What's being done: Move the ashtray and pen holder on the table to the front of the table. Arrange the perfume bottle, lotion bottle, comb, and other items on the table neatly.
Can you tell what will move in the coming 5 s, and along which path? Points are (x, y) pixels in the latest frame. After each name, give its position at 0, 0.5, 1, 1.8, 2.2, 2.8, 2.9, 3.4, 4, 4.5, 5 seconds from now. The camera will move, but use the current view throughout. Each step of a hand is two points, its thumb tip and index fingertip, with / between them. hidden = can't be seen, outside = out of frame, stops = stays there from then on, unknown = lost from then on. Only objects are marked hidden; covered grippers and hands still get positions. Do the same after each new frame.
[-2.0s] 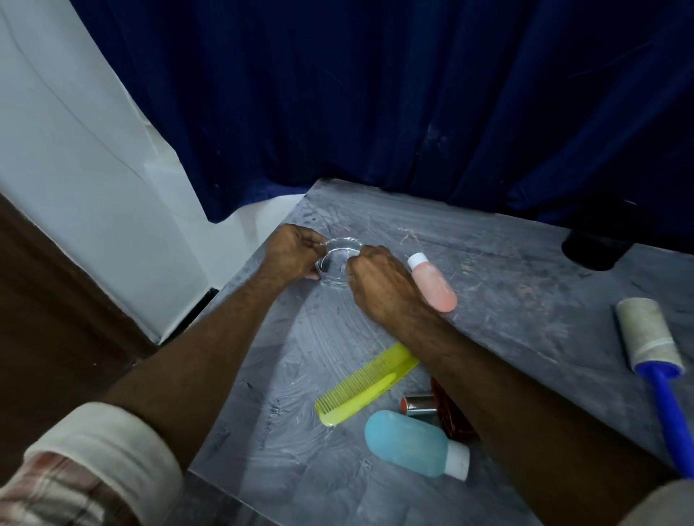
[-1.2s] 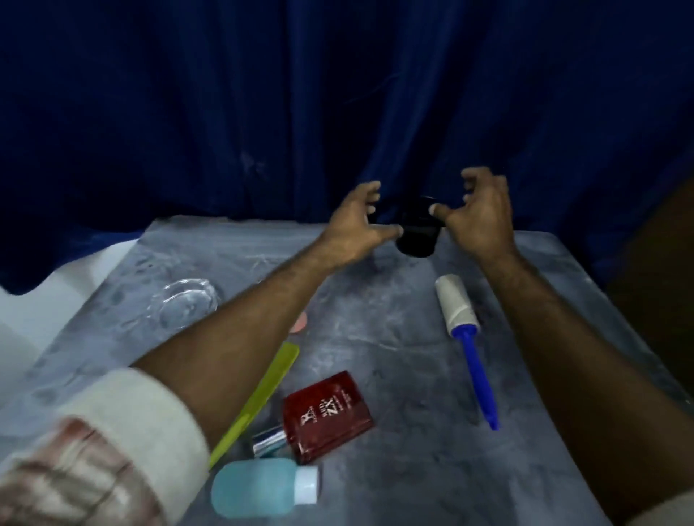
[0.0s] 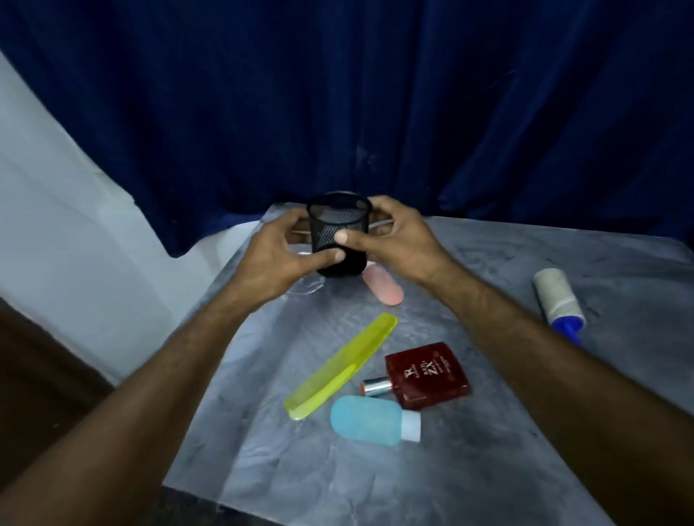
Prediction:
black mesh pen holder: (339, 233) (278, 307) stops
pink lotion bottle: (383, 284) (383, 284) (383, 284) (383, 284) (383, 276) (384, 263) (413, 263) (457, 310) (462, 301) stops
red perfume bottle: (425, 376) (425, 376) (425, 376) (425, 376) (425, 376) (425, 376) (425, 376) (428, 373) (446, 340) (423, 243) (365, 256)
left hand: (344, 254)/(326, 221) (285, 335)/(266, 295) (286, 333)/(267, 296) (285, 330)/(264, 293) (236, 307)/(218, 274) (327, 344)/(336, 334) (336, 348)/(345, 338) (455, 392)/(422, 339) (439, 355)/(459, 296) (402, 265)/(378, 223) (358, 298)/(351, 253)
right hand: (340, 239)/(354, 217) (277, 324)/(289, 284) (278, 319)/(290, 280) (285, 321)/(294, 281) (334, 280)/(336, 260) (380, 276)/(393, 257) (404, 278)/(423, 258) (448, 316)/(467, 297) (470, 335)/(455, 307) (419, 269)/(424, 239) (361, 280)/(366, 249)

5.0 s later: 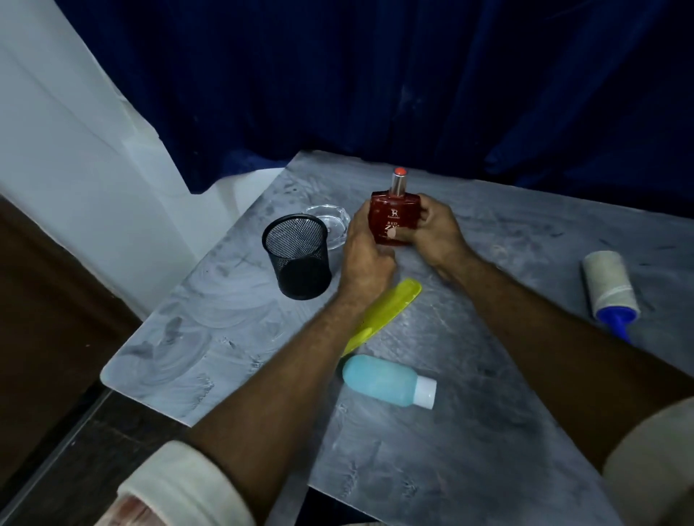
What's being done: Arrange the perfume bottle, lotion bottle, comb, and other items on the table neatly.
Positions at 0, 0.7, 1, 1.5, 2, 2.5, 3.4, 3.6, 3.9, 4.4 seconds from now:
light blue lotion bottle: (387, 382) (387, 382) (387, 382) (387, 382) (387, 382) (387, 382) (387, 382) (387, 382) (387, 382) (388, 401)
left hand: (382, 260)/(379, 210) (387, 259)/(391, 211) (385, 260)/(383, 212) (391, 259)/(388, 210) (394, 258)/(392, 215) (393, 261)/(387, 220) (453, 284)/(436, 239) (424, 293)/(428, 271) (385, 303)/(389, 284) (400, 323)/(379, 295)
right hand: (387, 240)/(397, 207) (387, 236)/(400, 207) (387, 235)/(399, 206) (388, 236)/(399, 207) (386, 239)/(397, 209) (382, 241)/(394, 212) (507, 248)/(503, 228) (489, 303)/(478, 297) (388, 349)/(401, 342) (392, 431)/(402, 382)

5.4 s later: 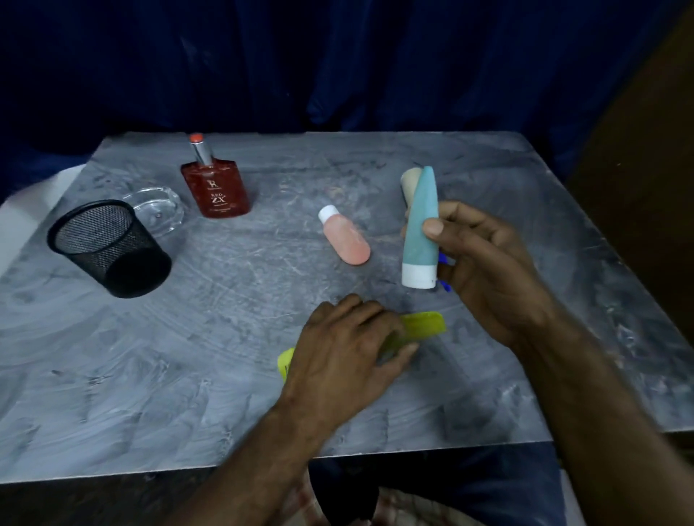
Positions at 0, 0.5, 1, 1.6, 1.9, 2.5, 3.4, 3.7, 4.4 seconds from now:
pink lotion bottle: (345, 235) (345, 235) (345, 235) (345, 235) (345, 235) (345, 235) (340, 226) (302, 213) (182, 243)
light blue lotion bottle: (421, 230) (307, 218) (218, 203) (203, 216) (202, 215) (205, 213) (202, 208) stops
yellow comb: (390, 334) (307, 348) stops
left hand: (411, 336)/(394, 333) (281, 241)/(282, 226) (224, 245)/(196, 201) (227, 259)/(179, 206) (233, 259)/(179, 207) (239, 251)/(183, 210) (343, 256)/(324, 225) (278, 282)/(258, 235) (192, 288)/(172, 246)
right hand: (427, 228)/(416, 223) (286, 215)/(300, 203) (219, 213)/(223, 191) (209, 224)/(213, 201) (209, 223)/(213, 201) (213, 222)/(217, 200) (337, 242)/(364, 236) (300, 217)/(311, 197) (183, 243)/(182, 215)

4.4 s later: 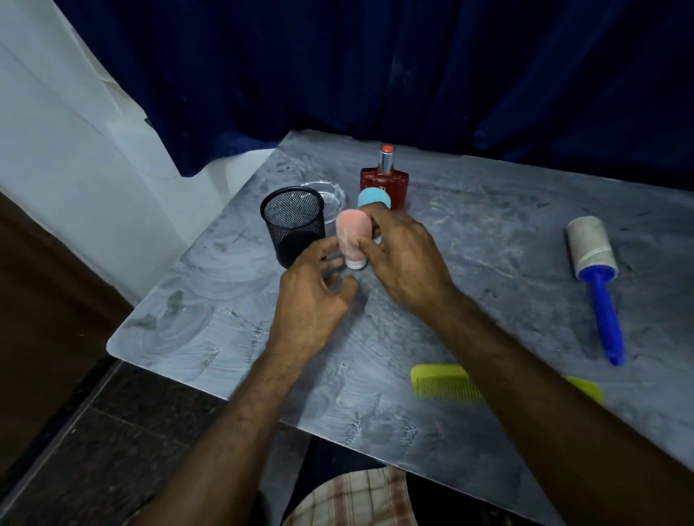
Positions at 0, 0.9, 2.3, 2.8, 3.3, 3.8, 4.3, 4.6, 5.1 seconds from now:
yellow comb: (461, 383) (461, 383) (534, 387) (524, 354) (434, 263) (416, 247) stops
left hand: (351, 279)/(343, 238) (357, 284)/(349, 239) (477, 391)/(471, 355) (462, 370)/(460, 361) (431, 313)/(426, 287) (424, 312)/(415, 272) (420, 315)/(409, 275) (420, 324)/(408, 283) (423, 306)/(412, 263)
right hand: (356, 238)/(361, 214) (362, 246)/(371, 220) (538, 273)/(541, 251) (560, 301)/(569, 287) (442, 238)/(451, 231) (429, 233)/(433, 228) (394, 199)/(402, 170) (385, 195)/(391, 178) (390, 197)/(396, 177)

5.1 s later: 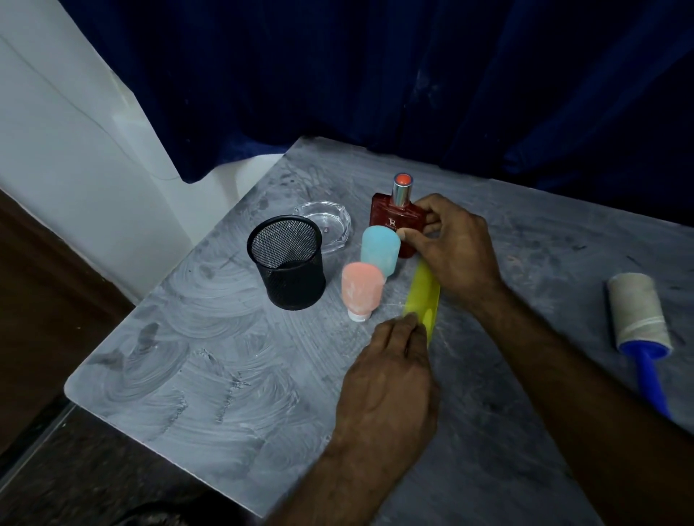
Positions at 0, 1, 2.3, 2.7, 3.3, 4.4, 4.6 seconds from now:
clear glass ashtray: (324, 224) (324, 224) (324, 224) (324, 224) (331, 224) (338, 232) (338, 232)
yellow comb: (423, 300) (424, 299) (417, 314) stops
left hand: (429, 373)/(420, 315) (417, 361)/(420, 301) (324, 348)/(359, 322) (274, 203)/(267, 201) (299, 212)/(300, 207) (329, 177)/(356, 162) (624, 428)/(627, 388)
right hand: (401, 232)/(410, 209) (435, 272)/(439, 252) (482, 265)/(485, 234) (493, 250)/(492, 227) (517, 289)/(516, 271) outside outside

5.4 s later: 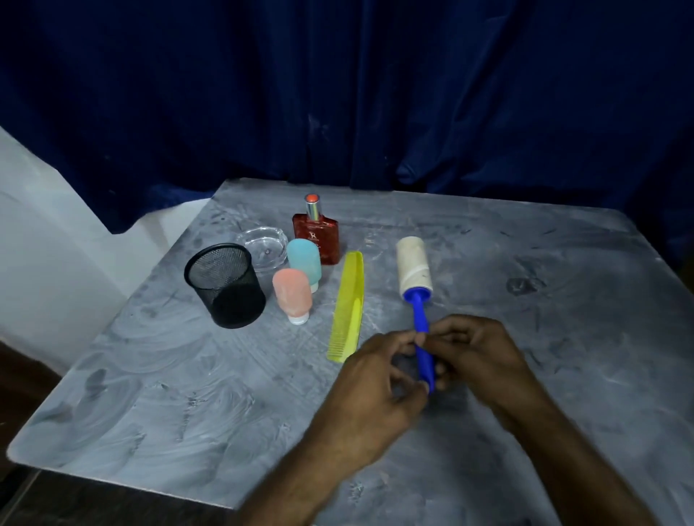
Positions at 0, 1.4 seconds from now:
lint roller with blue handle: (418, 295) (380, 310)
left hand: (418, 382)/(425, 332) (388, 386)/(387, 336)
right hand: (421, 339)/(425, 347) (381, 340)/(390, 345)

